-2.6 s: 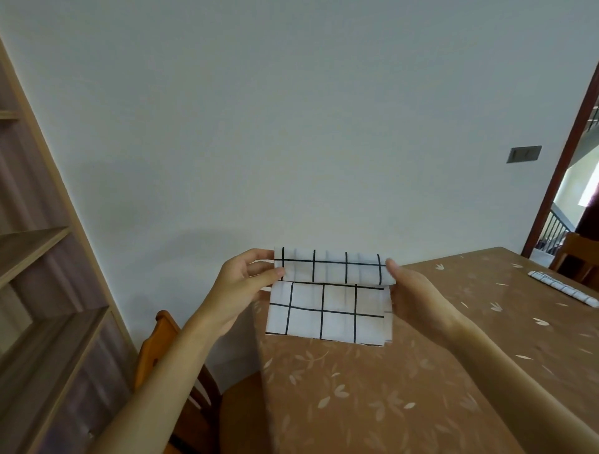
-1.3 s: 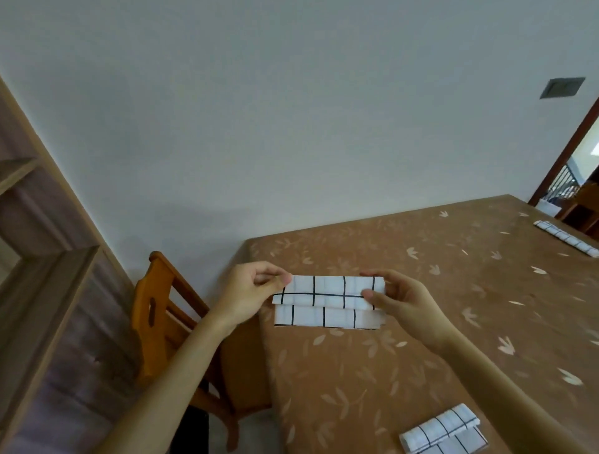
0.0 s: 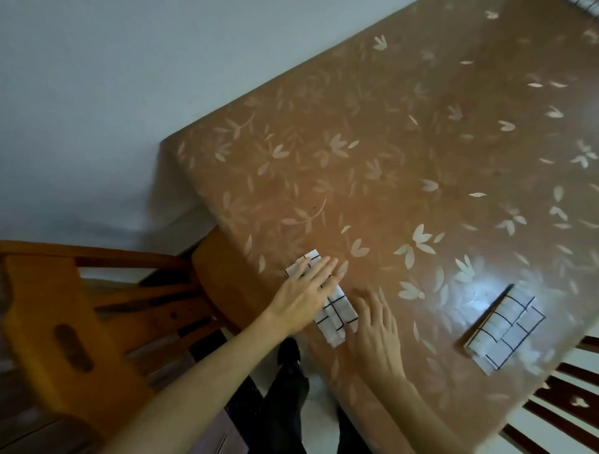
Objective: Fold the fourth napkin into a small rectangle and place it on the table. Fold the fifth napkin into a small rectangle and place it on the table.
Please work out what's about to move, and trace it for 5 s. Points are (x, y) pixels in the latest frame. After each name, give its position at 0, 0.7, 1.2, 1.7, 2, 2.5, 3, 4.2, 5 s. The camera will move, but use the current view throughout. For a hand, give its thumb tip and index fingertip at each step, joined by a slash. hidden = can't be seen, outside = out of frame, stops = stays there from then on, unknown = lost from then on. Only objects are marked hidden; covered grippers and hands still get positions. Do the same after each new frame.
white grid-patterned napkin: (322, 297) (323, 300) (289, 257) (273, 226) stops
white grid-patterned napkin: (504, 329) (504, 329) (504, 329) (504, 329) (504, 329) (504, 329) (504, 329) (515, 302) (511, 294)
left hand: (318, 291)/(335, 271) (332, 294)/(334, 259) (292, 249)/(290, 214) (275, 231)/(275, 203) (278, 228)/(278, 197) (309, 269)/(316, 264) (444, 336)/(445, 338) (499, 334)/(497, 298) (567, 429)/(550, 413)
right hand: (352, 328)/(358, 307) (332, 365)/(346, 330) (289, 309)/(305, 285) (268, 269)/(286, 244) (276, 271)/(298, 251) (355, 308)/(347, 286) (508, 361)/(494, 346) (533, 303)/(528, 276) outside

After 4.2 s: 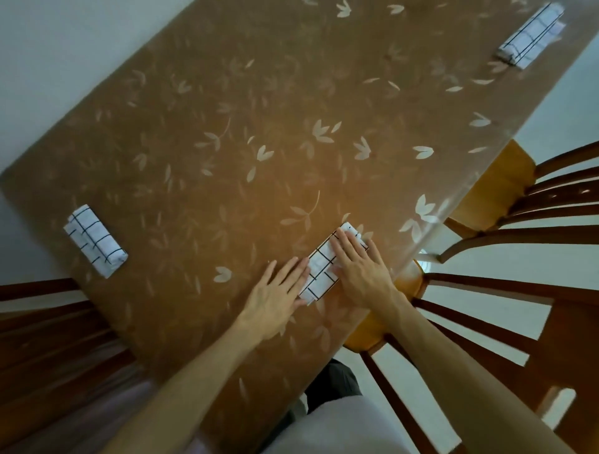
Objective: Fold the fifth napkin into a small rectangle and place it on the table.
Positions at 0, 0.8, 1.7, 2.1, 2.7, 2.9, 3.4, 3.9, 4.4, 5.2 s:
white grid-patterned napkin: (532, 36) (532, 36) (532, 36) (532, 36) (532, 36) (532, 36) (533, 35) (498, 58) (515, 50) (497, 54)
left hand: (305, 298)/(305, 264) (301, 381)/(303, 368) outside outside outside outside (527, 41)/(510, 40) (497, 62)/(481, 58) (535, 64)/(505, 57) (519, 61)/(497, 51)
right hand: (334, 262)/(334, 236) (387, 361)/(373, 341) outside outside outside outside (580, 4)/(561, 8) (532, 29)/(521, 30) (558, 29)/(546, 27) (530, 46)/(505, 38)

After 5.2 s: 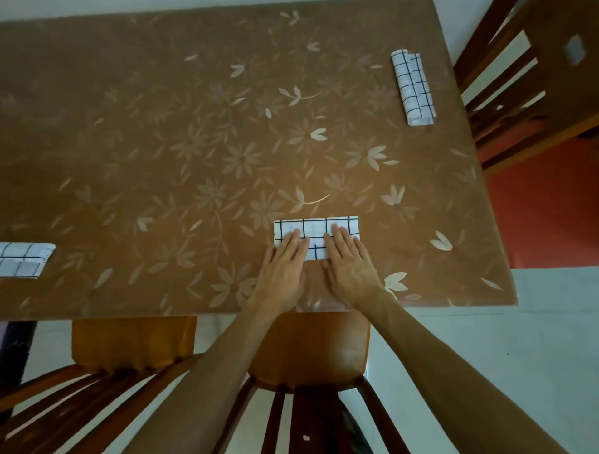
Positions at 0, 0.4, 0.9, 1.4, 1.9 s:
white grid-patterned napkin: (316, 238) (317, 227) (311, 237) (315, 268) (318, 268)
left hand: (304, 259)/(305, 233) (302, 226)/(303, 212) (307, 231)/(302, 213) (307, 264)/(309, 240) (307, 287)/(308, 255)
right hand: (325, 256)/(329, 231) (326, 238)/(329, 223) (327, 233)/(324, 212) (338, 277)/(334, 249) (343, 291)/(338, 265)

